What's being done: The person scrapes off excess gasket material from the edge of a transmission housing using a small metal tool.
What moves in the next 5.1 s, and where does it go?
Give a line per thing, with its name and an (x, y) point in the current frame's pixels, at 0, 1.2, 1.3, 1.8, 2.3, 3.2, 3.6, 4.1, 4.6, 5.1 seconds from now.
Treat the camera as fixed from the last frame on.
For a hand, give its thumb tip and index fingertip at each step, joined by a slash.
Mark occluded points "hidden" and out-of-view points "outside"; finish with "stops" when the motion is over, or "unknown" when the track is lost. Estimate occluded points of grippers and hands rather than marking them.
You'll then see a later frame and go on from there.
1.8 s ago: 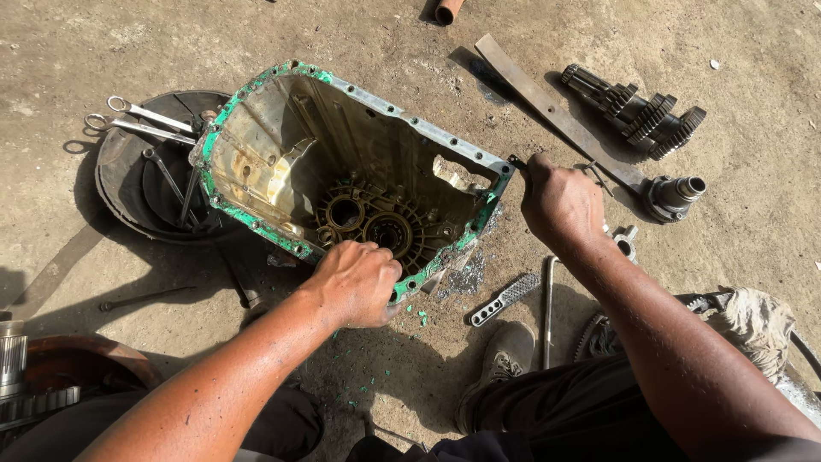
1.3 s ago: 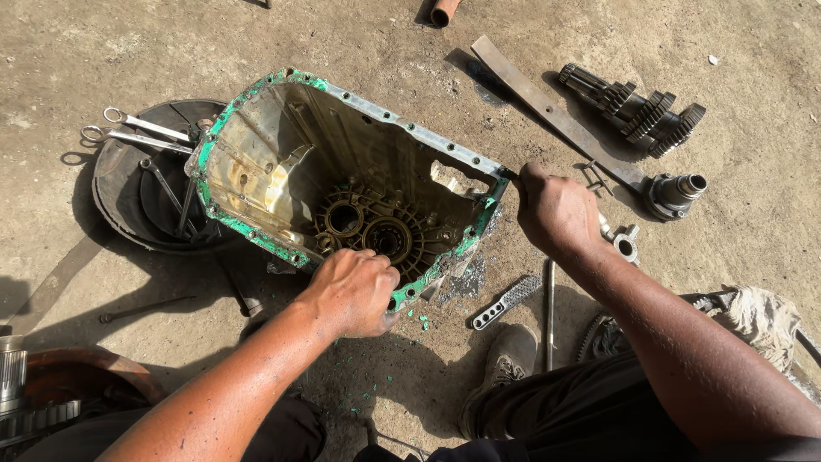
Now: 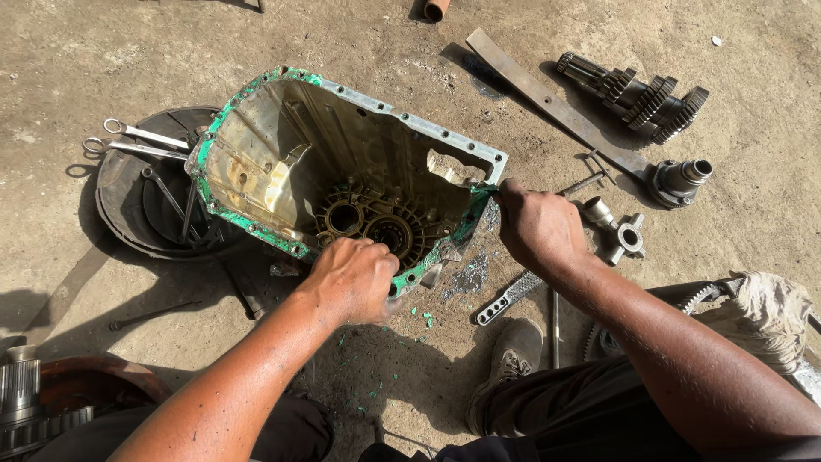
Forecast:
small metal scraper blade: (490, 189) (500, 175) (484, 186) (483, 187) (486, 189) (509, 169) (482, 206) (493, 186) stops
right hand: (501, 191)/(512, 199) (502, 180)/(514, 189) (497, 185)/(508, 195) (502, 187)/(510, 192) (507, 180)/(517, 190) (513, 174)/(524, 182) (492, 200)/(500, 207) (507, 186)/(516, 203) (501, 189)/(506, 200) (509, 194)/(508, 195)

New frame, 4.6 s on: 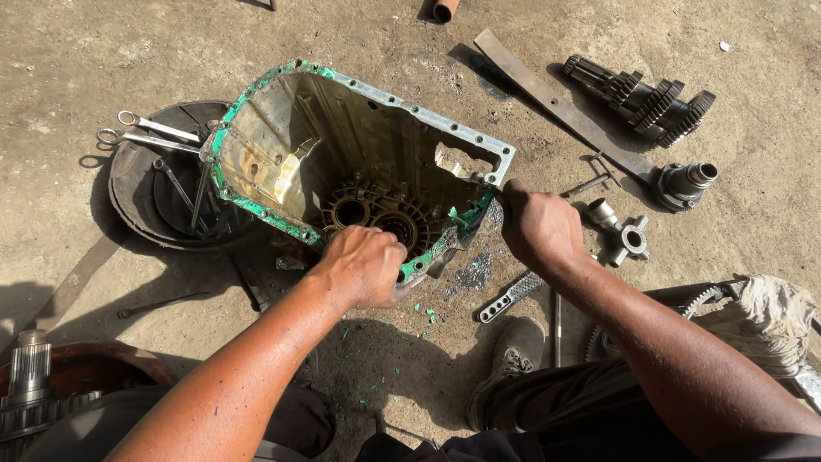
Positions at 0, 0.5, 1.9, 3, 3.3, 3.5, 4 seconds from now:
small metal scraper blade: (498, 194) (499, 192) (498, 185) (497, 190) (479, 221) (489, 201) (485, 220)
right hand: (508, 189)/(513, 200) (515, 195)/(514, 196) (511, 196)/(514, 200) (501, 204)/(509, 216) (510, 212)/(507, 208) (505, 206)/(513, 214) (503, 209)/(502, 211)

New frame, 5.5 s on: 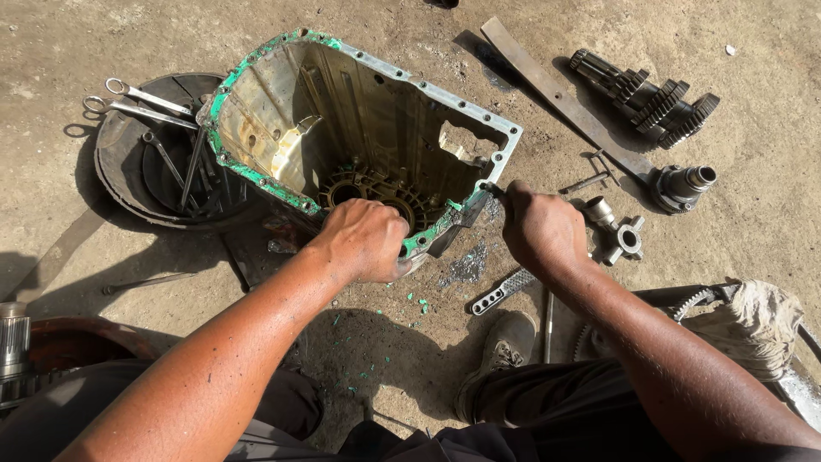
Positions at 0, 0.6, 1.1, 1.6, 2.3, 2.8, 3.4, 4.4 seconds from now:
small metal scraper blade: (498, 193) (482, 206) (483, 200) (491, 190) (492, 185) (477, 209) (473, 214) (502, 193)
right hand: (502, 199)/(513, 205) (493, 209)/(507, 217) (491, 205)/(509, 217) (496, 201)/(508, 207) (494, 191)/(509, 201) (485, 205)/(500, 216) (477, 213)/(490, 223) (513, 205)/(511, 207)

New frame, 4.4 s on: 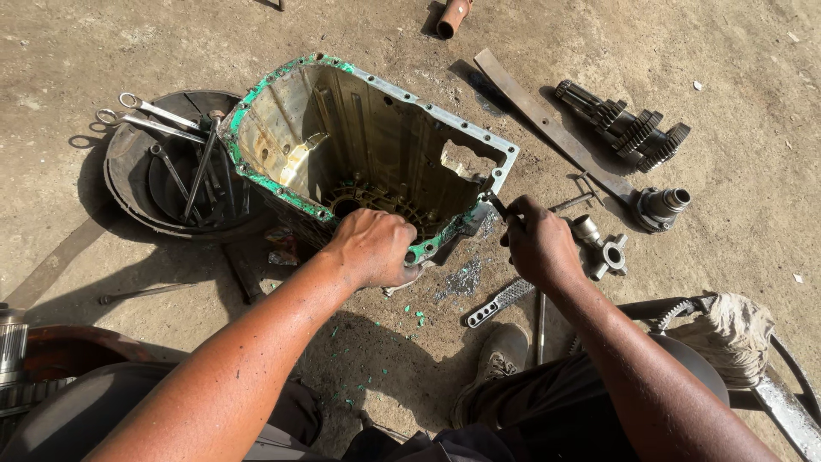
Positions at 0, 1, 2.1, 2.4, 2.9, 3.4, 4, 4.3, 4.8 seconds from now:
metal transmission housing with green gasket: (363, 159) (373, 160) (369, 154) (368, 156) (368, 154) (369, 152) (356, 179) stops
small metal scraper blade: (499, 207) (443, 255) (451, 258) (480, 211) (479, 215) (494, 200) (488, 213) (486, 212) (480, 221)
left hand: (409, 272)/(394, 246) (400, 248)/(394, 218) (398, 260)/(390, 230) (399, 257)/(388, 231) (400, 262)/(381, 241) (405, 258)/(379, 241) (433, 277)/(402, 276) (424, 277)/(404, 272) (417, 272)/(404, 270)
right hand: (510, 218)/(507, 220) (463, 256)/(462, 260) (475, 258)/(474, 258) (491, 213)/(501, 215) (492, 218)/(494, 228) (493, 211)/(499, 225) (489, 213)/(502, 212) (492, 212)/(501, 221) (489, 217)/(498, 231)

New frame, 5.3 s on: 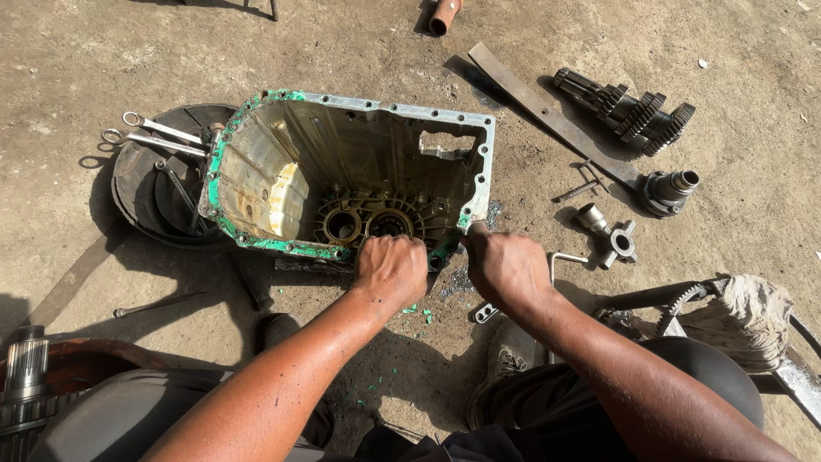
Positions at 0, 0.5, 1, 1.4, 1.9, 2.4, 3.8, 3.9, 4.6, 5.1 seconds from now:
small metal scraper blade: (464, 239) (465, 241) (473, 224) (483, 205) (480, 200) (475, 207) (470, 216) (474, 212) (462, 230) (473, 213)
left hand: (406, 271)/(400, 265) (409, 270)/(401, 266) (421, 273)/(400, 267) (427, 274)/(398, 266) (428, 276)/(398, 265) (415, 274)/(399, 266) (412, 275)/(399, 266) (414, 274)/(400, 266) (400, 269)/(396, 266) (410, 273)/(398, 266)
right hand: (478, 223)/(488, 230) (485, 223)/(492, 230) (485, 222)/(497, 226) (486, 221)/(494, 224) (485, 208)/(495, 212) (480, 216)/(491, 221) (474, 217)/(490, 224) (473, 218)/(491, 224) (468, 233)/(485, 240) (473, 226)/(489, 230)

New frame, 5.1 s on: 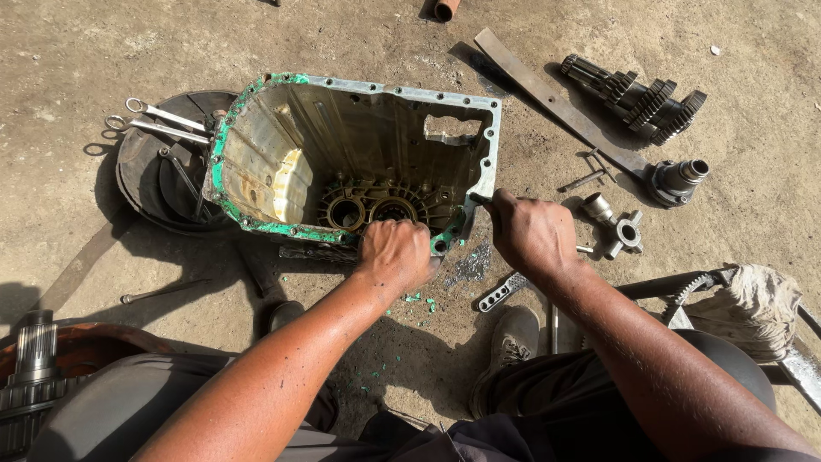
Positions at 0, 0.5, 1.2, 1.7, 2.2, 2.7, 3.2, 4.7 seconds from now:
small metal scraper blade: (482, 200) (483, 220) (476, 217) (470, 218) (471, 217) (484, 202) (491, 187) (476, 211)
right hand: (482, 213)/(499, 218) (484, 228)/(495, 220) (478, 218)/(496, 239) (481, 211)/(493, 227) (483, 208)/(499, 224) (488, 203)/(504, 224) (491, 199)/(504, 218) (499, 206)/(505, 216)

